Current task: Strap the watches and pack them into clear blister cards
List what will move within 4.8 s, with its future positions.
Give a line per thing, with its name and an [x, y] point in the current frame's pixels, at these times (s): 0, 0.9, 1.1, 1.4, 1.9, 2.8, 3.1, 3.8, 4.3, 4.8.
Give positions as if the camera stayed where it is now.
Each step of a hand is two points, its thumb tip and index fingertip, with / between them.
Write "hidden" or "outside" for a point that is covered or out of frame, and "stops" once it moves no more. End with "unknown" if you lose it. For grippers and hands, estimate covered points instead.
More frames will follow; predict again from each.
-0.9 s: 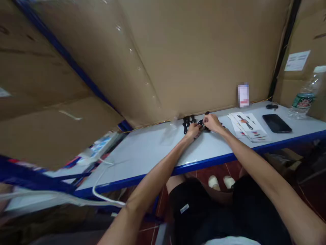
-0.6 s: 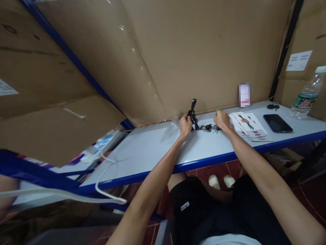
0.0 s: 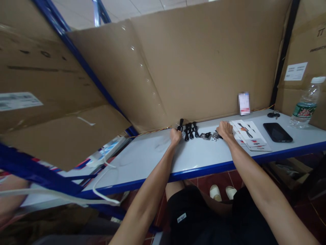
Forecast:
left hand: [179, 132]/[182, 132] [183, 133]/[182, 132] [182, 132]/[181, 131] [194, 130]/[192, 125] [196, 131]/[196, 127] [199, 133]/[199, 129] [199, 132]/[199, 129] [189, 132]/[193, 131] [190, 131]/[191, 133] [185, 129]/[187, 125]

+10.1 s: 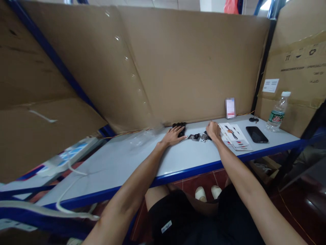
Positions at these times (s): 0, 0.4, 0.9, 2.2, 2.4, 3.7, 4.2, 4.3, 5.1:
left hand: [186, 136]/[184, 127] [186, 134]/[184, 126] [185, 132]/[184, 125] [177, 134]/[178, 129] [176, 134]/[178, 129] [179, 133]/[178, 128] [186, 140]/[186, 131] [186, 139]/[185, 131] [186, 138]/[180, 127]

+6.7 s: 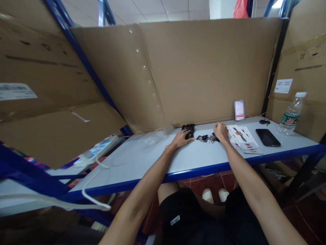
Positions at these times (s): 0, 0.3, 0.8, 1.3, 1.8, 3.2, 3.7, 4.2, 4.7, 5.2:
right hand: [217, 127]/[215, 127] [217, 127]/[215, 127] [217, 127]/[215, 127] [217, 127]/[216, 127] [218, 127]/[216, 127] [207, 134]/[207, 132] [214, 127]/[214, 125] [221, 123]/[221, 120] [220, 128]/[217, 126] [225, 129]/[224, 127]

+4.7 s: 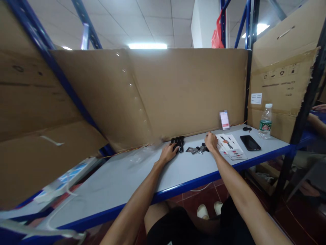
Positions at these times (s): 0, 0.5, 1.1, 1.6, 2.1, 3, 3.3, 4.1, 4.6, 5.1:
black watch with strap: [173, 142] [172, 146] [172, 147] [172, 146] [171, 146] [172, 146] [171, 146] [169, 147] stops
left hand: [178, 147]/[177, 144] [169, 147]/[170, 145] [169, 148]/[170, 146] [168, 148]/[170, 146] [168, 148]/[170, 146] [169, 147]/[169, 146] [170, 148]/[168, 147] [169, 149]/[166, 148] [169, 149]/[166, 150] [167, 150]/[165, 151]

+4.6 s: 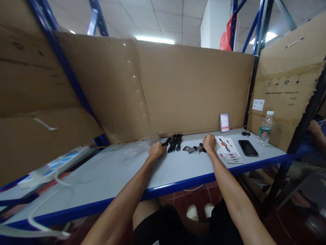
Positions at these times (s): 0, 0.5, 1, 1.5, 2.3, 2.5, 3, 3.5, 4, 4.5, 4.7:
black watch with strap: [165, 144] [164, 143] [163, 138] [167, 137] [167, 137] [163, 137] [165, 136] [166, 136] [172, 135] [182, 137] [182, 138]
small clear plastic packet: hidden hidden hidden hidden hidden [193, 150] [193, 150] [192, 151] [192, 141] [188, 140] [188, 141]
left hand: [166, 146]/[162, 147] [163, 147]/[161, 148] [167, 137]/[165, 140] [167, 136]/[167, 139] [166, 135]/[168, 138] [161, 135]/[166, 137] [161, 136]/[166, 137] [166, 136]/[168, 137] [172, 135]/[173, 136] [181, 138]/[181, 141] [181, 138]/[180, 142]
right hand: [207, 139]/[205, 138] [207, 138]/[205, 138] [207, 139]/[205, 138] [207, 138]/[205, 138] [207, 138]/[205, 138] [206, 137]/[205, 137] [195, 143]/[197, 143] [190, 152]/[195, 149] [190, 144]/[190, 140] [188, 139]/[191, 138] [189, 140]/[191, 138]

